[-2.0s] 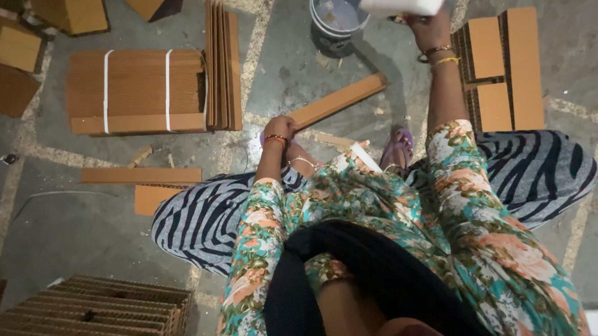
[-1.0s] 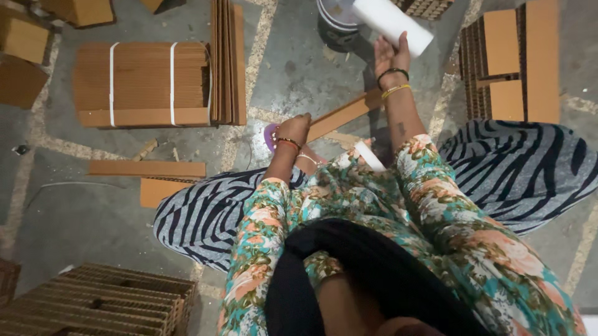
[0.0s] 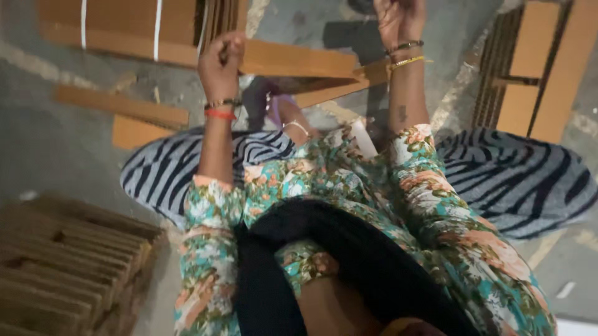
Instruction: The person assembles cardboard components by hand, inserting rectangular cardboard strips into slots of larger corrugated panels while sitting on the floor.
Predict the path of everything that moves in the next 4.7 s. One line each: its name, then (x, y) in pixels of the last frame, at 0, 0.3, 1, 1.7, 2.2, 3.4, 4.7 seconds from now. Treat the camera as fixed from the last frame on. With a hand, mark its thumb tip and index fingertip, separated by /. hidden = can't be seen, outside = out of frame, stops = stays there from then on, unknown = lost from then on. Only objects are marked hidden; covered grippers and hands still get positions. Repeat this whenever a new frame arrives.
white foam block: (351, 11) (301, 17) (275, 63) (247, 65) (251, 52) (317, 58) (302, 31)
folded cardboard angle strip: (294, 61) (252, 45) (225, 35) (211, 41) hidden (250, 34) (235, 36)
left hand: (238, 41)/(240, 39) (203, 24)/(202, 22) (187, 30)/(202, 9) (173, 29)/(203, 6) (183, 19)/outside (204, 20)/(216, 7) (260, 53)/(229, 32)

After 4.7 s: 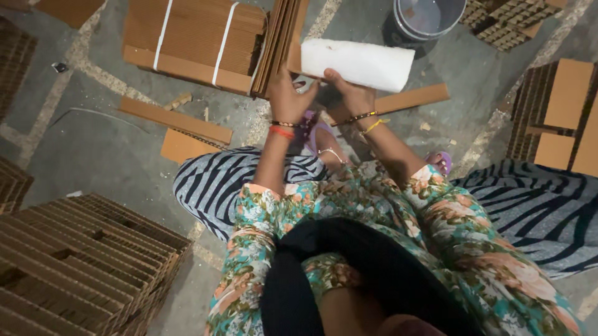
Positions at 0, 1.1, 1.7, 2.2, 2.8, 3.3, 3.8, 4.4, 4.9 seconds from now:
white foam block: (358, 64) outside outside outside (471, 21) (380, 38) (358, 46) (350, 55) (382, 51)
folded cardboard angle strip: (299, 63) (332, 70) (336, 64) (334, 69) (322, 67) (308, 66) (318, 74) (303, 65) (313, 62)
left hand: (319, 80)/(293, 60) (335, 81)/(306, 41) (339, 80)/(316, 37) (339, 85)/(319, 40) (315, 80)/(290, 37) (289, 64)/(272, 36) (299, 73)/(285, 38) (296, 74)/(280, 41) (295, 68)/(276, 38)
right hand: (328, 75)/(336, 72) outside (433, 4)/outside outside (497, 5)/(501, 15) (389, 48)/(379, 36) (354, 66)/(363, 44) (335, 77)/(346, 52) (363, 74)/(375, 52)

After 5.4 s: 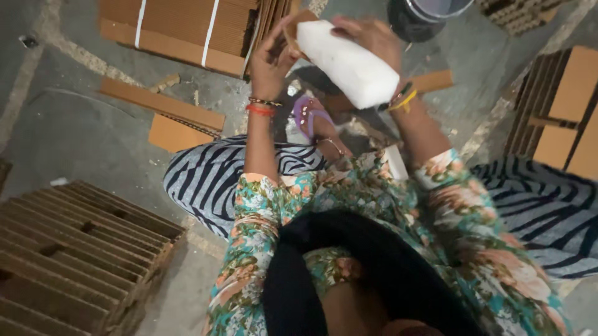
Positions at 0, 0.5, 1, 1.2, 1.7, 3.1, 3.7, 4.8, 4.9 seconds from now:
white foam block: (348, 63) (349, 90) (373, 83) (405, 49) (388, 65) (374, 62) (400, 20) (389, 54) (390, 47)
folded cardboard angle strip: (297, 32) (307, 46) (307, 45) (310, 55) (316, 60) (294, 56) (310, 47) (317, 58) (311, 57)
left hand: (301, 53)/(286, 18) (285, 51)/(272, 22) (266, 43)/(249, 18) (277, 56)/(255, 25) (286, 72)/(263, 38) (261, 44)/(243, 57) (278, 52)/(261, 22) (287, 73)/(273, 32) (286, 73)/(273, 33)
right hand: (334, 59)/(337, 34) (348, 83)/(340, 75) (376, 80)/(371, 67) (386, 61)/(393, 54) (369, 67)/(377, 68) (364, 67)/(361, 64) (388, 29)/(379, 17) (371, 70)/(384, 66) (370, 62)/(383, 58)

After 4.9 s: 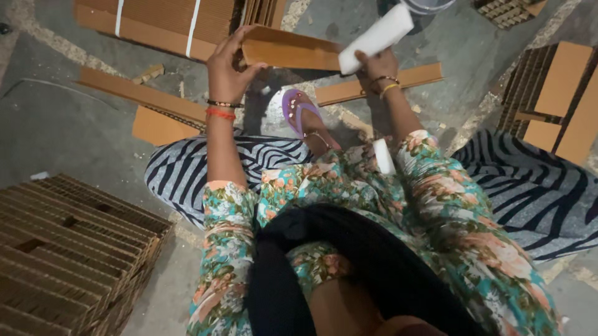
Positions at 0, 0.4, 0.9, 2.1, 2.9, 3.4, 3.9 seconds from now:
white foam block: (376, 38) (347, 25) (345, 33) (365, 21) (352, 20) (338, 23) (332, 22)
folded cardboard angle strip: (292, 50) (282, 65) (290, 60) (326, 63) (290, 47) (282, 57) (278, 63)
left hand: (268, 67)/(251, 26) (286, 73)/(268, 34) (324, 81)/(312, 55) (331, 76)/(323, 48) (306, 68)/(300, 33) (308, 72)/(301, 32) (305, 37)/(311, 28)
right hand: (356, 55)/(370, 50) (326, 46)/(334, 43) (325, 52)/(336, 45) (358, 28)/(369, 20) (331, 35)/(347, 34) (319, 37)/(336, 32) (317, 35)/(332, 35)

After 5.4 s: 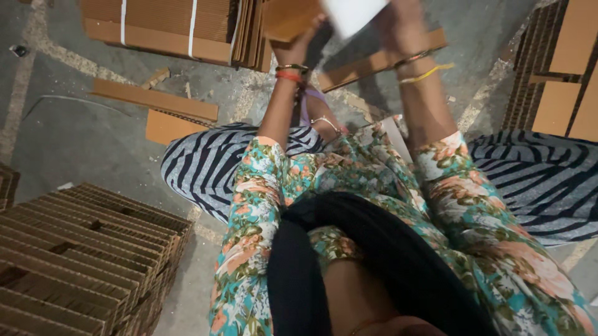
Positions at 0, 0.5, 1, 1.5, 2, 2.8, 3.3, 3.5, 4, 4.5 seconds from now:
white foam block: (355, 12) (363, 16) (371, 21) (378, 24) (357, 55) (378, 41) (363, 54) (363, 51) (370, 64) (372, 85)
folded cardboard angle strip: (291, 19) outside stops
folded cardboard angle strip: (378, 62) (391, 64) (378, 47) (355, 14) (372, 19) (353, 15) outside outside outside (362, 12)
left hand: (312, 20)/(296, 5) (342, 93)/(338, 77) (314, 51)/(316, 46) (324, 49)/(309, 17) (317, 44)/(297, 11) (301, 45)/(286, 13) (309, 38)/outside (296, 34)/outside (304, 21)/(312, 4) (281, 30)/(295, 12)

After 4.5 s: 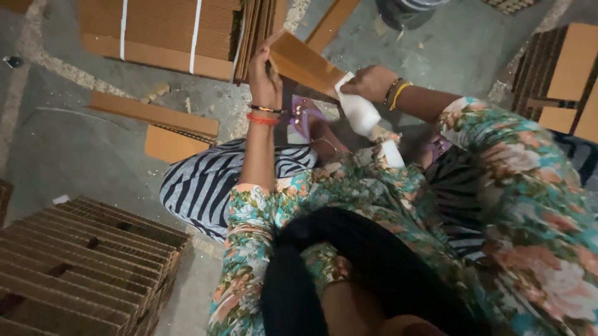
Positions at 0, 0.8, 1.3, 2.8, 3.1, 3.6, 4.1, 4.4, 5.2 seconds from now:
white foam block: (357, 105) (366, 64) (361, 68) (367, 40) (388, 34) (351, 60) (347, 70) stops
folded cardboard angle strip: (306, 63) (283, 77) (289, 78) (316, 83) (307, 68) (263, 78) (267, 78) (269, 79) (263, 73)
left hand: (264, 54)/(276, 38) (224, 53)/(233, 40) (246, 59)/(260, 48) (291, 56)/(295, 38) (280, 53)/(279, 40) (175, 67)/(204, 42) (185, 62)/(214, 64) (186, 59)/(210, 63) (178, 63)/(202, 59)
right hand: (355, 93)/(344, 90) (352, 89)/(357, 67) (341, 91)/(347, 78) (324, 69)/(335, 58) (336, 54)/(340, 34) (338, 83)/(338, 71) (339, 79)/(344, 75) (335, 85)/(350, 73) (329, 82)/(330, 64)

